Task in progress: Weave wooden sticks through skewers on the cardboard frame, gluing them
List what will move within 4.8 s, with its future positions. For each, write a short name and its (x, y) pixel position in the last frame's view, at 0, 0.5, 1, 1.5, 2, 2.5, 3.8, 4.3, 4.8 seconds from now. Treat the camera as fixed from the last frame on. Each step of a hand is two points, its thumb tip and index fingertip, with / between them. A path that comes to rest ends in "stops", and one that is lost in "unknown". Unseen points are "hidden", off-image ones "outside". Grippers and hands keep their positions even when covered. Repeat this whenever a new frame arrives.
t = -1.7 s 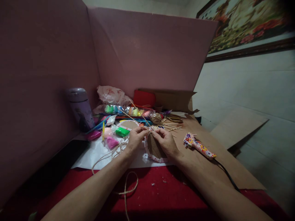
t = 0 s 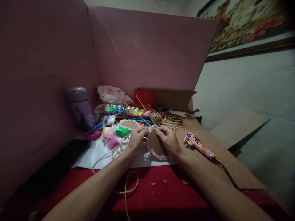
cardboard frame with pink trim and two skewers: (158, 145) (158, 145) (158, 144) (158, 144) (158, 144) (158, 144) (158, 144) (158, 144) (153, 140)
left hand: (150, 130)/(150, 133) (152, 132)/(151, 133) (152, 131)/(151, 133) (153, 133)/(151, 134) (154, 134)/(153, 135) (155, 134)/(152, 135) (154, 134)/(152, 135) (156, 135)/(153, 136) (151, 130)/(149, 132)
right hand: (155, 128)/(154, 131) (155, 128)/(154, 131) (156, 127)/(155, 131) (157, 127)/(156, 131) (156, 127)/(155, 131) (156, 127)/(155, 131) (155, 129)/(155, 131) (158, 126)/(156, 128) (174, 121)/(172, 122)

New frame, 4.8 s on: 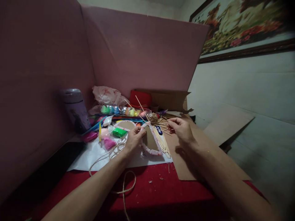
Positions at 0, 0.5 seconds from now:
right hand: (169, 121)/(168, 122) (190, 144)/(185, 139)

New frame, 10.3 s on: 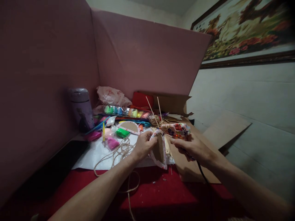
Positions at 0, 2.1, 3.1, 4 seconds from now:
cardboard frame with pink trim and two skewers: (159, 149) (158, 150) (158, 143) (169, 127)
floral hot glue gun: (180, 132) hidden (188, 142) (200, 148)
left hand: (157, 138)/(156, 141) (158, 138)/(156, 141) (155, 132)/(152, 135) (151, 142)/(150, 143)

